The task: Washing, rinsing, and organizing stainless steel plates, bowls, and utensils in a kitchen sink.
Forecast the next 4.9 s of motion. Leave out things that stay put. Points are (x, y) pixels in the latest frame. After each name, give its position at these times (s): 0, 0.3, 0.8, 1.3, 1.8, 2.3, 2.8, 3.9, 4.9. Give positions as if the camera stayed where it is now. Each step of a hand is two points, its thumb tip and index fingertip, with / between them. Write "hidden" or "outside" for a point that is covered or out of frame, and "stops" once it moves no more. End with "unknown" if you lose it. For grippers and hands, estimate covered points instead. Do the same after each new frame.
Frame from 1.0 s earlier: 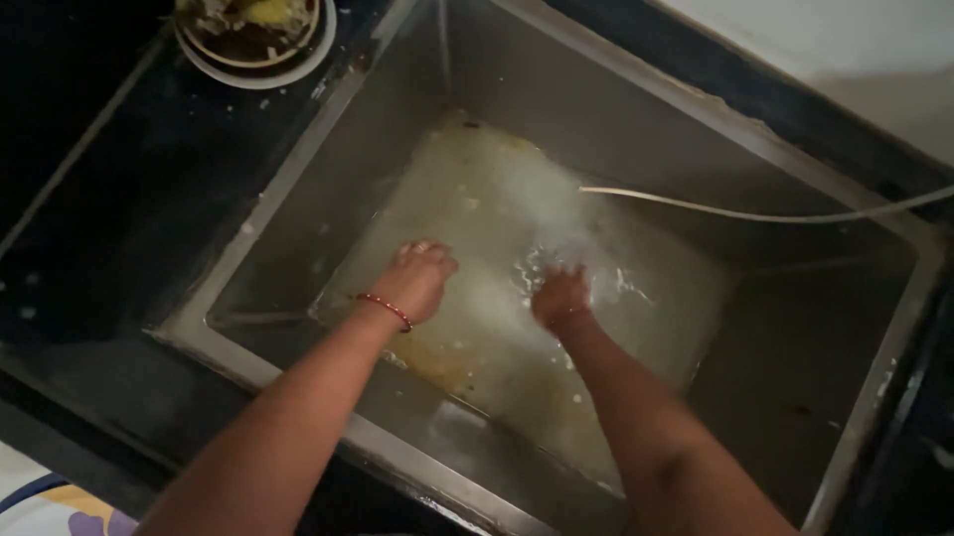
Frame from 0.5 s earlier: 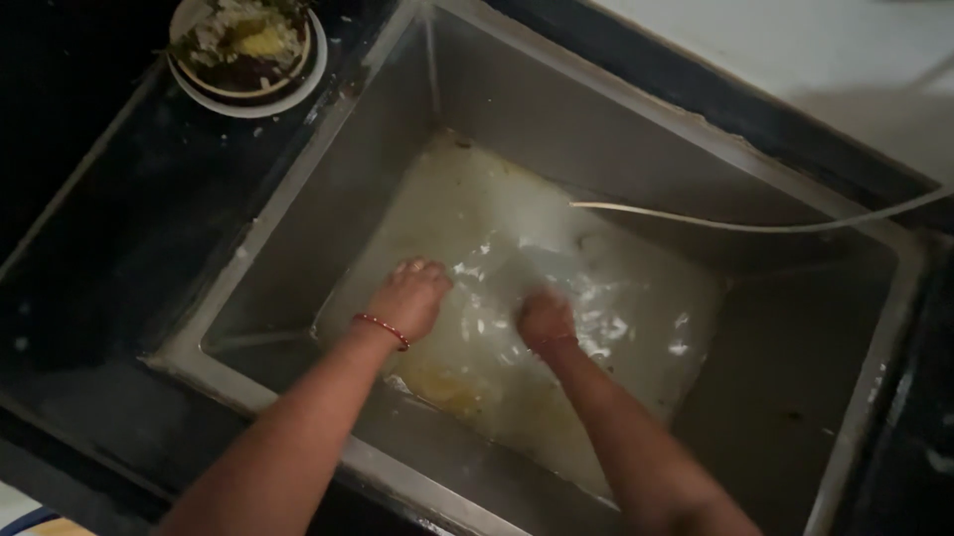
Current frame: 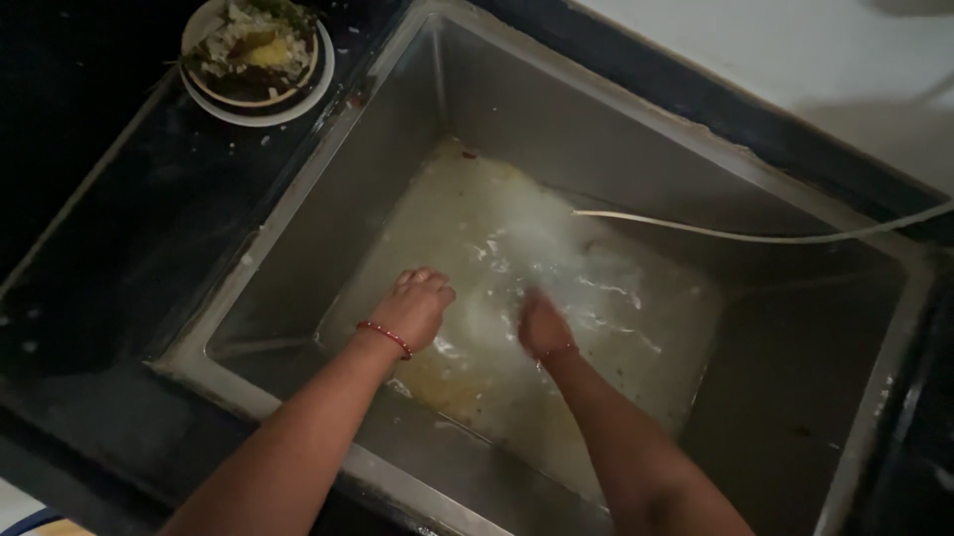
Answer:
right hand: (527, 317)/(534, 294) (524, 311)/(537, 310) (533, 319)/(540, 312) (530, 302)/(534, 297) (532, 308)/(538, 306) (536, 310)/(544, 298) (535, 298)/(539, 293) (535, 312)/(538, 287) (532, 310)/(541, 297)

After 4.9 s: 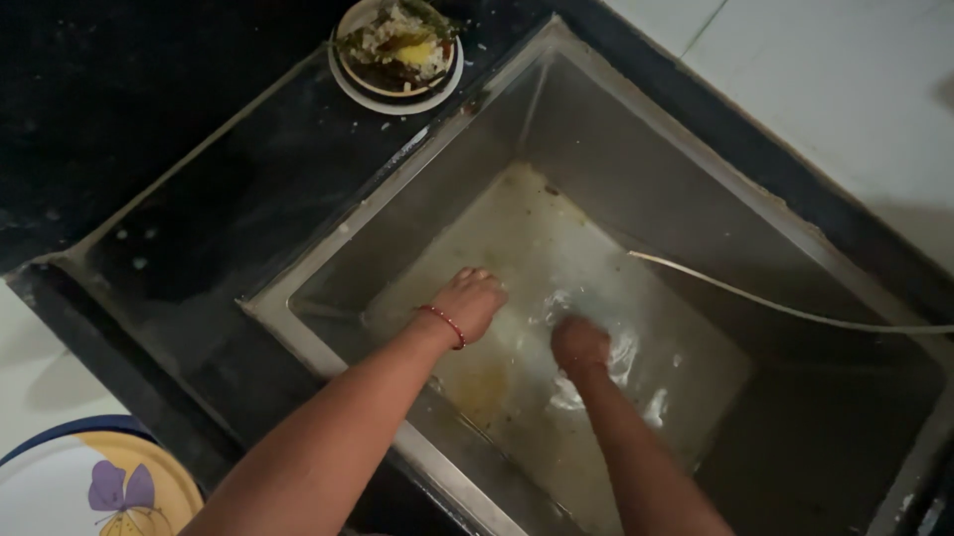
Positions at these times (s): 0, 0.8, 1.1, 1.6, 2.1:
right hand: (567, 338)/(578, 327) (571, 344)/(575, 343) (567, 332)/(572, 315) (564, 328)/(570, 326) (550, 342)/(559, 333)

